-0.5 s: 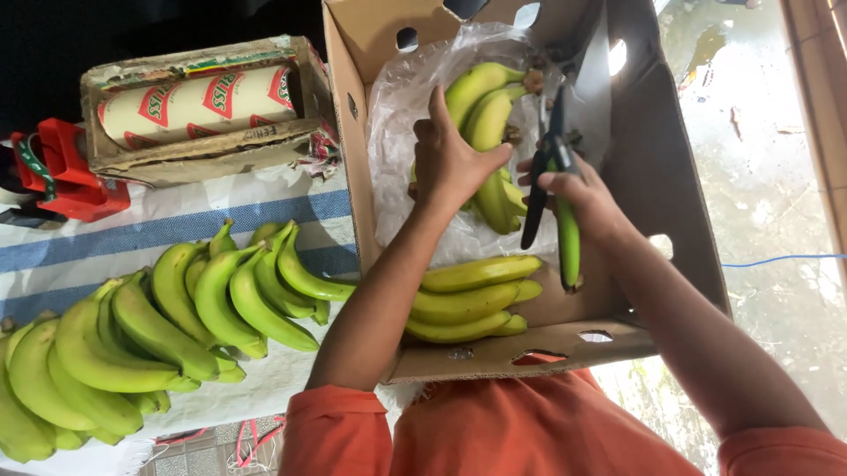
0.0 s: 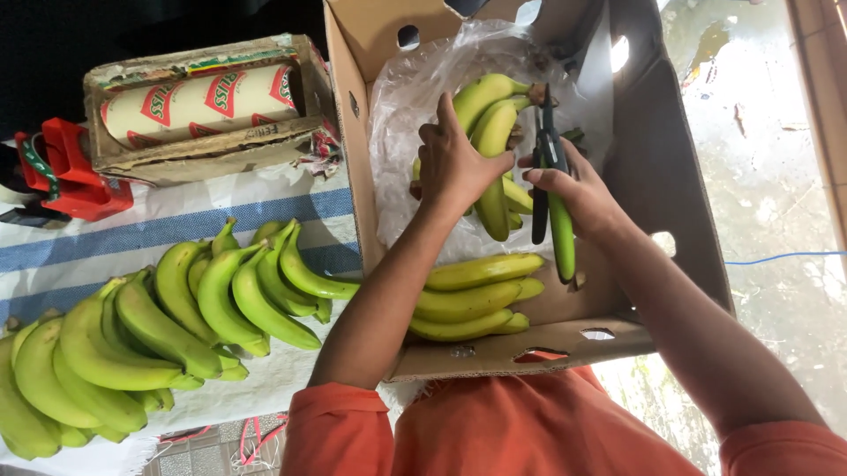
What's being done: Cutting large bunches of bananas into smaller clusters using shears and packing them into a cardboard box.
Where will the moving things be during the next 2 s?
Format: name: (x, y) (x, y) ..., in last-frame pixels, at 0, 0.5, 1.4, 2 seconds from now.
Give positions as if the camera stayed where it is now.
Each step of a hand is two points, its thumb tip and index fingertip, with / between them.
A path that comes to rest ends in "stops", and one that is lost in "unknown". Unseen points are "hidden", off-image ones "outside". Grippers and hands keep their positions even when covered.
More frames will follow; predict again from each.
small green banana cluster: (491, 143) (499, 145) (496, 139) (463, 121)
left hand: (510, 156)/(444, 93) (523, 161)/(457, 97) (515, 150)/(457, 91) (447, 116)/(498, 85)
right hand: (528, 175)/(534, 140) (533, 162)/(543, 126) (550, 156)/(568, 111) (537, 162)/(554, 116)

